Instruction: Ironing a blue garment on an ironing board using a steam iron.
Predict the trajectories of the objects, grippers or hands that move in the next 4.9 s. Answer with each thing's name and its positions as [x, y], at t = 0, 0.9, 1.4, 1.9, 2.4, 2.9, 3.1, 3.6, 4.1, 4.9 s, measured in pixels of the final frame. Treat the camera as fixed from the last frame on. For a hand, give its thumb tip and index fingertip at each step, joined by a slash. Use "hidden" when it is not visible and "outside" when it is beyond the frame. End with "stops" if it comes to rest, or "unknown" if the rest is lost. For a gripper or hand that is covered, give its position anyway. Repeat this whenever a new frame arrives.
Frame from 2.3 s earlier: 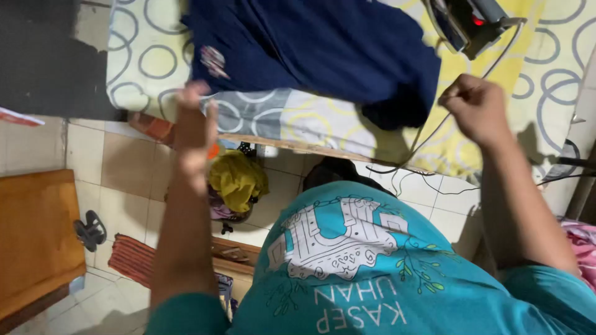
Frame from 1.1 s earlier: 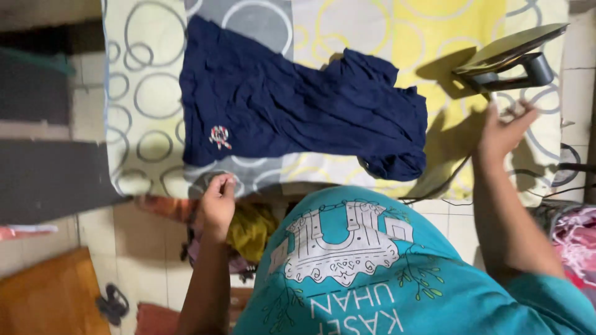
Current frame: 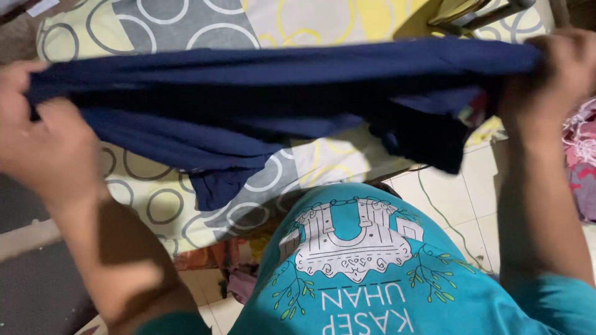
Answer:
navy blue long-sleeved garment: [284, 98] [276, 101] [308, 89] [312, 92] [333, 102] [298, 110] [291, 109] [299, 117] [332, 69] [309, 67]
left hand: [46, 107]/[47, 69] [211, 186]/[211, 186] [227, 148]/[233, 138] [312, 63]/[289, 27] [323, 110]/[319, 61] [300, 90]/[305, 71] [264, 104]/[263, 82] [267, 127]/[272, 115] [28, 5]/outside [248, 156]/[241, 161]
right hand: [538, 39]/[539, 48] [435, 102]/[434, 100] [445, 118]/[472, 99] [421, 113]/[435, 108] [443, 106]/[443, 114] [396, 126]/[407, 124] [451, 122]/[455, 140] [387, 114]/[395, 112] [562, 65]/[580, 68] [369, 109]/[370, 98]

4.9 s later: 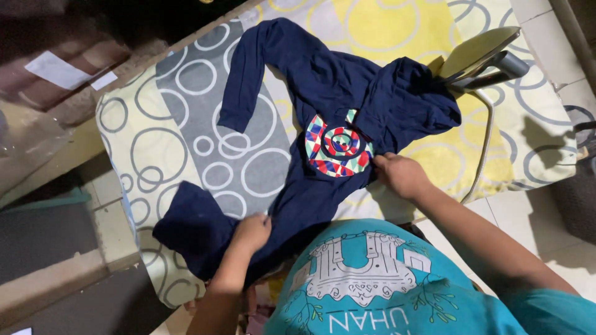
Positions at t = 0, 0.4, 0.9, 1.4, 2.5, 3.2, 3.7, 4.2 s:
navy blue long-sleeved garment: [321, 144] [326, 153] [325, 161] [309, 179] [286, 151] [285, 164] [292, 171] [298, 170]
left hand: [272, 218]/[267, 223] [285, 200]/[283, 200] [274, 162]/[267, 158] [250, 205]/[244, 194] [219, 147]/[217, 147] [260, 207]/[251, 196] [271, 227]/[265, 224] [273, 220]/[269, 217]
right hand: [378, 176]/[379, 166] [408, 168]/[401, 138] [404, 149]/[407, 142] [463, 165]/[473, 159] [394, 130]/[406, 106] [363, 168]/[360, 173] [384, 174]/[394, 165] [400, 141]/[400, 146]

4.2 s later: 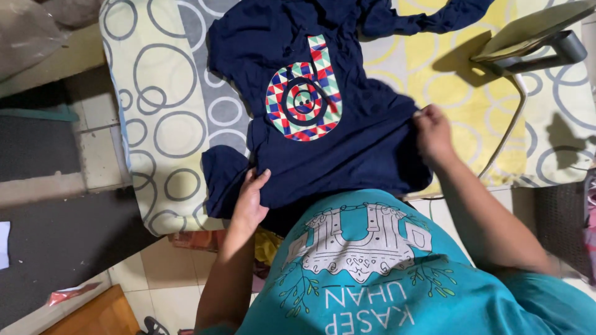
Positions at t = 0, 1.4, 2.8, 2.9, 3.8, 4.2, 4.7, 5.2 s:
navy blue long-sleeved garment: [307, 121] [298, 94] [309, 87] [308, 90] [309, 66] [310, 73] [327, 115] [328, 108]
left hand: [272, 168]/[267, 164] [174, 78]/[160, 70] [284, 184]/[266, 162] [284, 185]/[271, 164] [252, 159]/[234, 144] [241, 169]/[234, 159] [237, 218]/[229, 212] [233, 209]/[222, 198]
right hand: [418, 115]/[416, 120] [448, 16]/[460, 0] [359, 144]/[375, 132] [357, 139]/[363, 135] [336, 165]/[329, 141] [365, 162]/[371, 157] [496, 173]/[507, 166] [425, 160]/[435, 146]

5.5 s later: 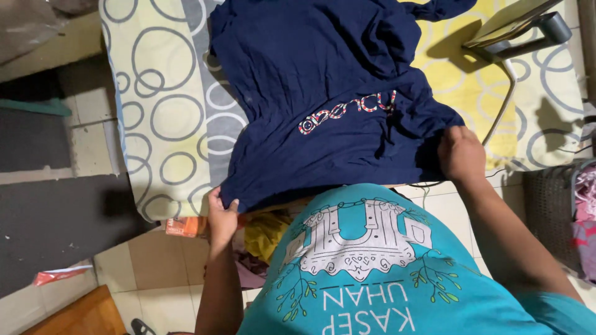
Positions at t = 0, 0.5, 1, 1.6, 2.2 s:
navy blue long-sleeved garment: [321, 102] [335, 99] [330, 94] [333, 96] [324, 99]
left hand: [237, 199]/[220, 186] [234, 200]/[231, 193] [241, 197]/[236, 192] [234, 195]/[231, 187] [180, 192]/[176, 190]
right hand: [442, 142]/[449, 136] [460, 156]/[462, 138] [453, 150]/[454, 142] [481, 145]/[487, 132] [521, 156]/[516, 134]

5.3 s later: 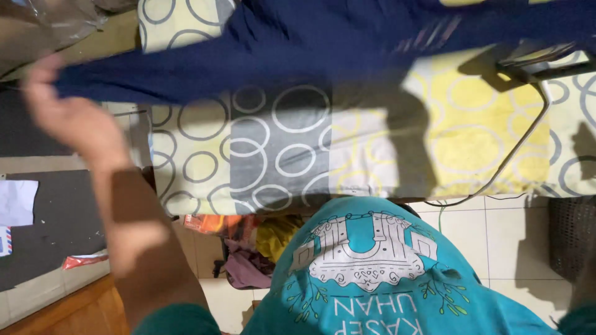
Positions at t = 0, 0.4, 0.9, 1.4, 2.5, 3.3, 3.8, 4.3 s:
navy blue long-sleeved garment: [326, 42] [351, 84] [364, 97] [368, 90] [365, 39] [363, 64] [365, 64] [370, 62]
left hand: [84, 95]/[73, 71] [187, 164]/[195, 137] [196, 201]/[198, 171] [196, 183]/[201, 168] outside outside outside outside
right hand: [529, 117]/[516, 112] [520, 131]/[512, 120] [529, 165]/[525, 148] [512, 138]/[513, 127] outside outside outside outside

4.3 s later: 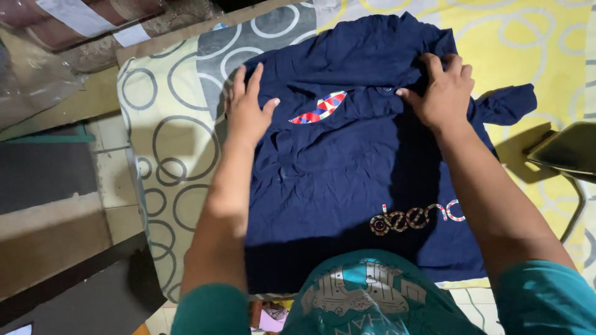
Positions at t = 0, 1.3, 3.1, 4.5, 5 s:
navy blue long-sleeved garment: [359, 154] [312, 223] [428, 323] [354, 140] [361, 143]
left hand: [274, 101]/[260, 66] [302, 306]/[289, 257] outside [240, 221]/[234, 211] [262, 142]/[252, 124]
right hand: [397, 91]/[423, 59] [310, 160]/[269, 170] unknown

